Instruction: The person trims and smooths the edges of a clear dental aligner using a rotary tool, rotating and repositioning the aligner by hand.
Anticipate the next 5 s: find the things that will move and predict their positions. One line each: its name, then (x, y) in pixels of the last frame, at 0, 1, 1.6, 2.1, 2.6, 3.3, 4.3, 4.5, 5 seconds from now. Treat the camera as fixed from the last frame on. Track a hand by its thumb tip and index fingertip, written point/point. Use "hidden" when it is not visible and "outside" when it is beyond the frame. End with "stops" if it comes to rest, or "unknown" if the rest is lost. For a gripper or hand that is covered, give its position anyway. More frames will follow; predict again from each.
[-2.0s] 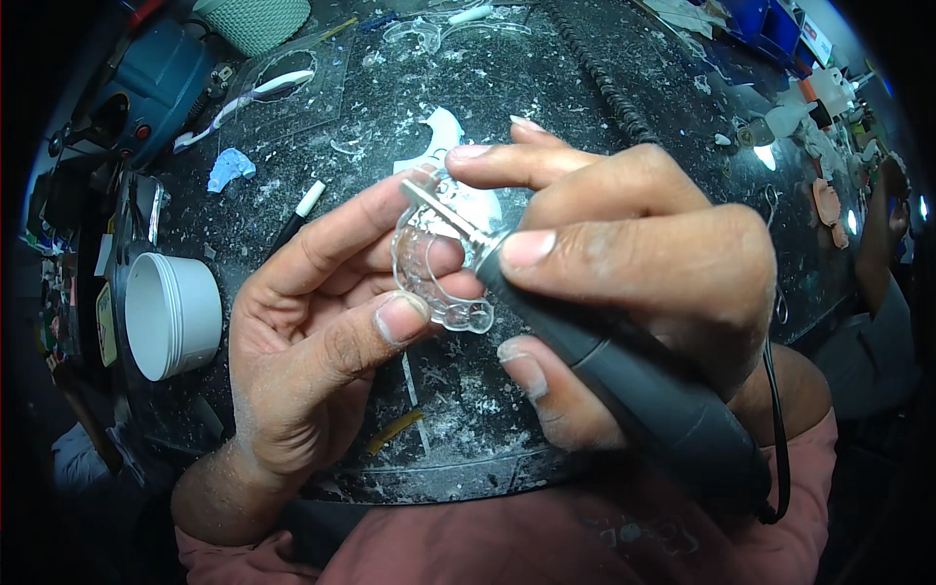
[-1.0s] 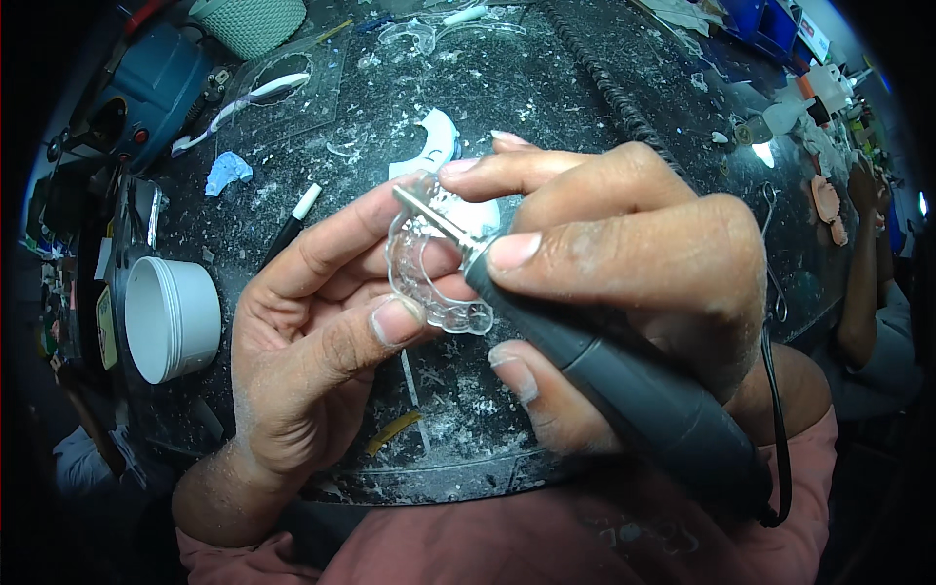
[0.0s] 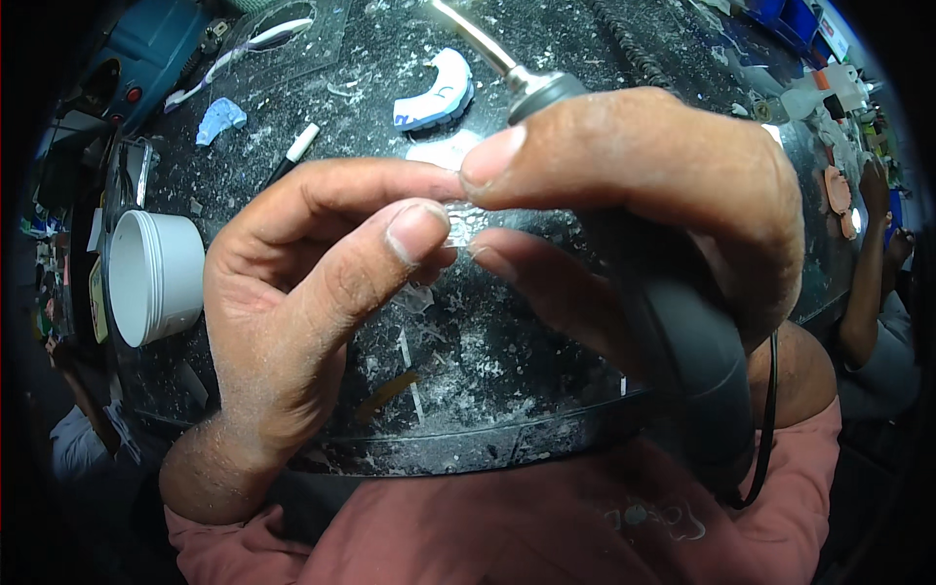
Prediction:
clear dental aligner: (461, 224) (455, 160) (430, 154) (417, 154) (433, 139) (442, 137) (456, 152) (448, 175) (393, 200)
dark gray rotary tool: (665, 285) (710, 214) (644, 308) (623, 299) (635, 310) (640, 310) (731, 222) (690, 225) (702, 285)
left hand: (404, 217)/(422, 180) (375, 218)/(411, 130) (353, 181)/(393, 121) (366, 201)/(393, 115) (378, 227)/(407, 114) (371, 220)/(403, 111) (367, 207)/(401, 118) (378, 225)/(404, 124) (456, 266)/(444, 154)
right hand: (500, 264)/(487, 182) (570, 198)/(591, 67) (522, 295)/(528, 163) (514, 310)/(508, 184) (516, 314)/(510, 179) (538, 330)/(495, 223) (578, 284)/(628, 49) (533, 198)/(543, 90) (545, 295)/(516, 112)

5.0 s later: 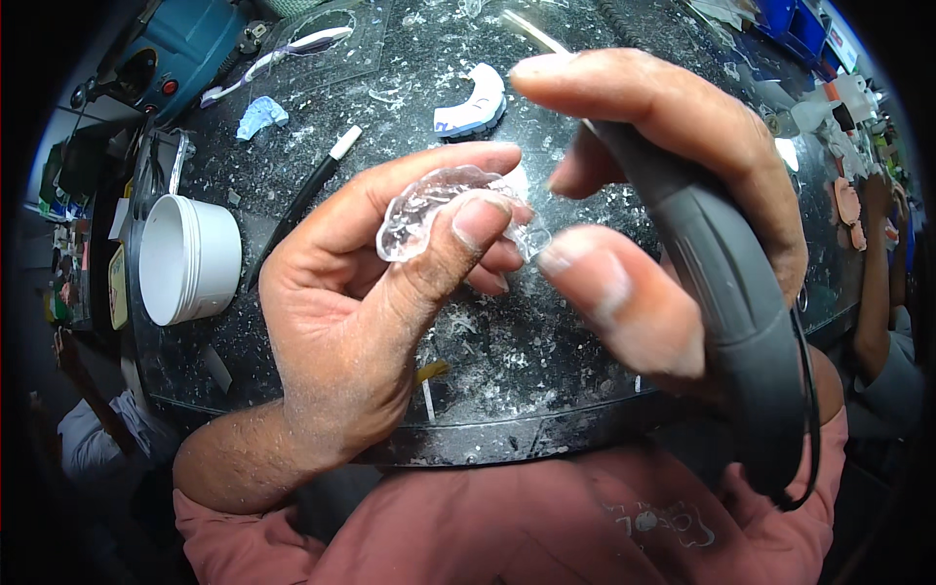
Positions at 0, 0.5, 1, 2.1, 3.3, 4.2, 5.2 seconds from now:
clear dental aligner: (446, 187) (436, 182) (449, 180) (435, 170) (437, 181) (425, 176) (424, 182)
dark gray rotary tool: (709, 256) (634, 327) (644, 347) (686, 233) (585, 394) (597, 387) (609, 368)
left hand: (504, 241)/(488, 152) (469, 243)/(445, 144) (474, 255)/(450, 143) (450, 208)/(474, 133) (471, 218)/(457, 137) (457, 208)/(452, 112) (460, 223)/(447, 125)
right hand: (578, 269)/(559, 115) (533, 344)/(551, 212) (571, 302)/(621, 260) (522, 242)/(560, 68) (487, 368)/(472, 295) (484, 405)/(448, 304) (508, 361)/(487, 273)

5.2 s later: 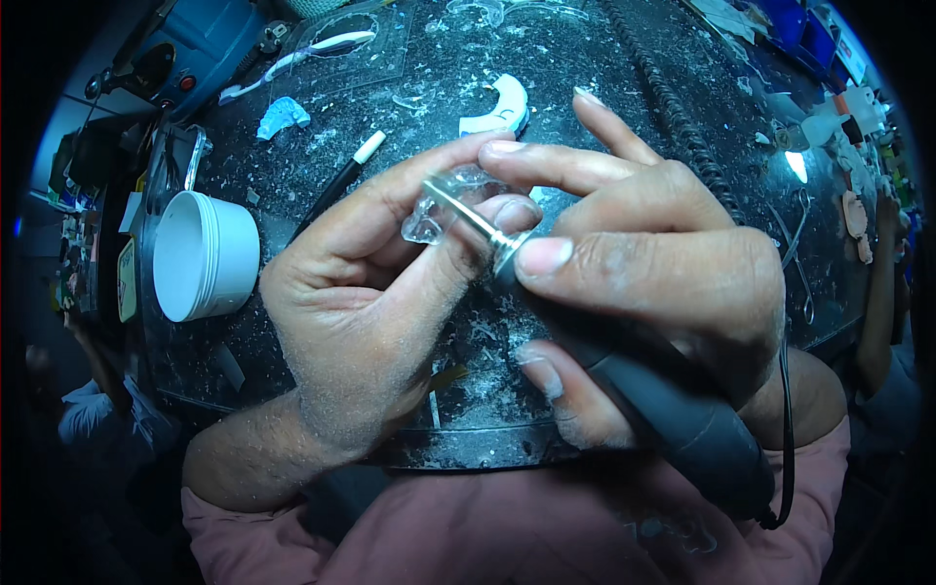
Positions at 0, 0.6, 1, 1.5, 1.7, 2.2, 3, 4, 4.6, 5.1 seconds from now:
clear dental aligner: (461, 190) (459, 189) (529, 155) (541, 160) (547, 156) (515, 171) (503, 151) (499, 141) (504, 130) (505, 129)
dark gray rotary tool: (636, 373) (700, 260) (729, 223) (736, 220) (741, 213) (695, 278) (675, 274) (672, 292) (682, 291) (677, 282)
left hand: (496, 232)/(483, 135) (481, 206)/(484, 144) (445, 169)/(495, 164) (476, 190)/(524, 179) (481, 205)/(528, 175) (430, 168)/(521, 176) (427, 187)/(510, 175) (441, 177)/(500, 181) (443, 191)/(506, 160) (449, 203)/(509, 175)
right hand: (537, 366)/(530, 282) (567, 240)/(585, 123) (596, 179)/(604, 94) (607, 166)/(613, 97) (649, 202)/(628, 107) (611, 275)/(635, 169) (583, 261)/(622, 173) (605, 275)/(637, 220) (576, 282)/(629, 174) (574, 283)/(604, 187)

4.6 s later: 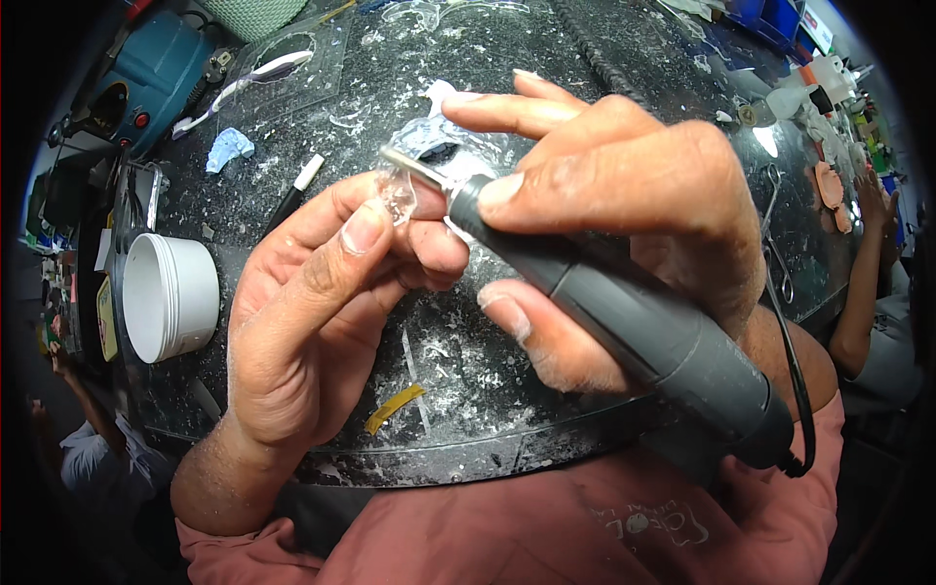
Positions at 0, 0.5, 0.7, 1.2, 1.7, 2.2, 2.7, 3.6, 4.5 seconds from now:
clear dental aligner: (417, 146) (417, 146) (420, 146) (417, 144) (417, 139) (409, 144) (447, 198) (443, 200) (426, 168)
dark gray rotary tool: (614, 304) (609, 293) (612, 297) (614, 291) (634, 294) (626, 276) (696, 198) (725, 266) (609, 275)
left hand: (355, 222)/(428, 176) (359, 235)/(432, 191) (365, 233)/(431, 186) (380, 238)/(421, 192) (381, 244)/(416, 182) (369, 234)/(433, 193) (402, 244)/(461, 222) (385, 242)/(446, 195) (379, 224)/(417, 166)
right hand: (501, 300)/(530, 183) (499, 302)/(505, 201) (493, 313)/(498, 203) (504, 303)/(537, 170) (515, 311)/(538, 177) (508, 310)/(550, 161) (544, 208)/(551, 65) (554, 236)/(574, 121) (518, 276)/(516, 184)

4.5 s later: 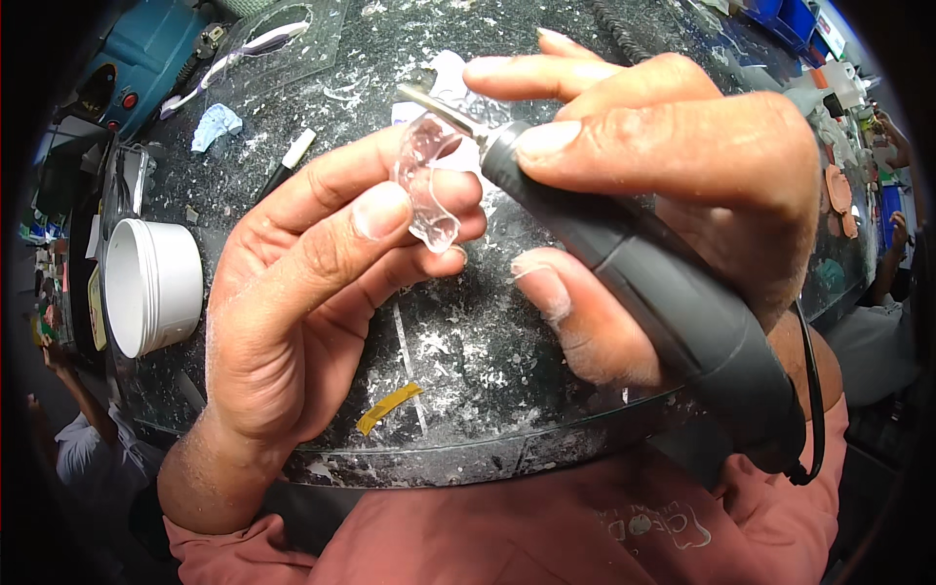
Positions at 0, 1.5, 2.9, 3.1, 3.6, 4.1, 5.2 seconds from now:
clear dental aligner: (429, 142) (415, 186) (416, 180) (420, 184) (410, 181) (415, 179) (466, 231)
dark gray rotary tool: (651, 278) (638, 345) (647, 332) (647, 337) (642, 329) (660, 335) (677, 249)
left hand: (371, 206)/(418, 141) (384, 202)/(426, 144) (400, 225)/(416, 142) (405, 226)/(420, 146) (406, 234)/(407, 142) (412, 242)/(403, 138) (456, 270)/(470, 201)
right hand: (537, 272)/(547, 160) (518, 308)/(529, 202) (511, 320)/(521, 210) (520, 315)/(533, 207) (529, 300)/(546, 174) (544, 315)/(560, 189) (505, 224)/(533, 87)

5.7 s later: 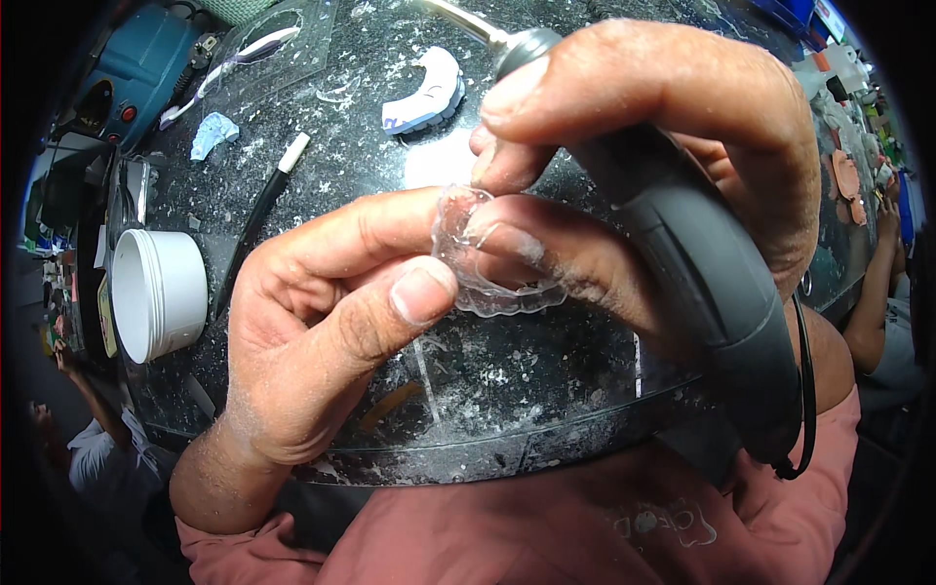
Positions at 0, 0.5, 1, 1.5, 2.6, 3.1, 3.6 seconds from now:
clear dental aligner: (468, 268) (472, 260) (412, 218) (419, 199) (388, 203) (367, 218) (356, 227)
dark gray rotary tool: (684, 241) (690, 285) (665, 371) (638, 362) (700, 281) (611, 382) (622, 377)
left hand: (434, 277)/(484, 214) (439, 261)/(474, 230) (395, 242)/(438, 146) (368, 225)/(388, 119) (399, 250)/(389, 145) (382, 258)/(372, 195) (364, 259)/(369, 197)
right hand: (483, 242)/(506, 105) (517, 232)/(507, 164) (512, 315)/(545, 197) (502, 359)/(550, 222) (538, 335)/(583, 125) (501, 394)/(521, 251) (524, 372)/(485, 250)

